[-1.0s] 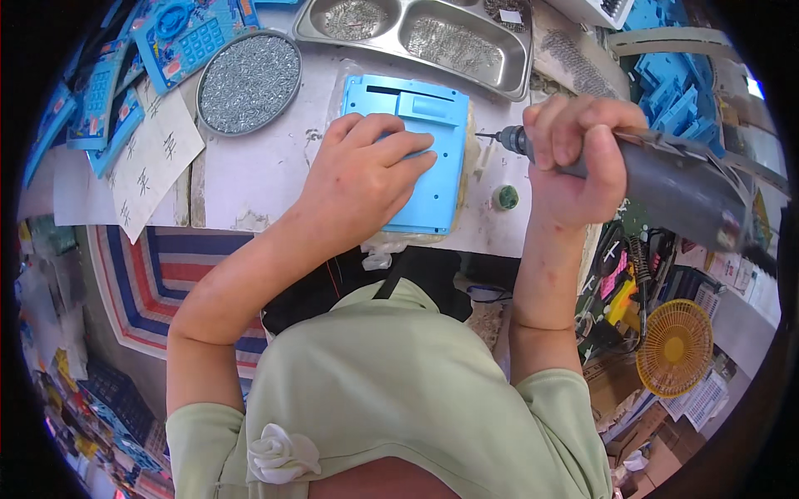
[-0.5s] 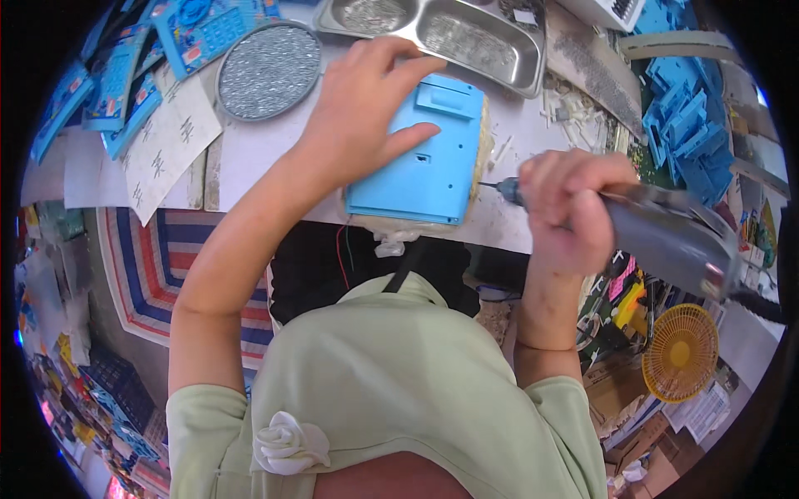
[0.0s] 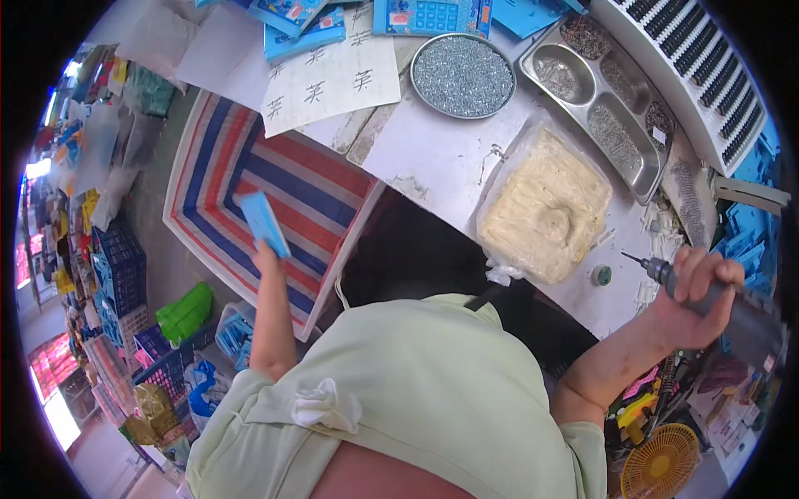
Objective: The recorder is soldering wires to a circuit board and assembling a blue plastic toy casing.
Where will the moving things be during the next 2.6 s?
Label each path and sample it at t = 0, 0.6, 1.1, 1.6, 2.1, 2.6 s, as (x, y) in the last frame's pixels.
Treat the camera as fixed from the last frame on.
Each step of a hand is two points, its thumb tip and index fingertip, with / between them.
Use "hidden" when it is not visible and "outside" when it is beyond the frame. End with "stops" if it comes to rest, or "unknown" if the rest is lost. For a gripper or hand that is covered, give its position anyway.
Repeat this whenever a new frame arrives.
gray electric screwdriver: (718, 306) (675, 115) (693, 32) stops
left hand: (254, 242)/(261, 241) (313, 11)/outside outside (366, 9)/(359, 14) (370, 15)/(362, 11) (379, 23)/(373, 18)
right hand: (726, 292)/(722, 262) (668, 158)/(704, 149) (559, 389)/(559, 381) (585, 418)/(591, 417) (696, 494)/(697, 496) unknown

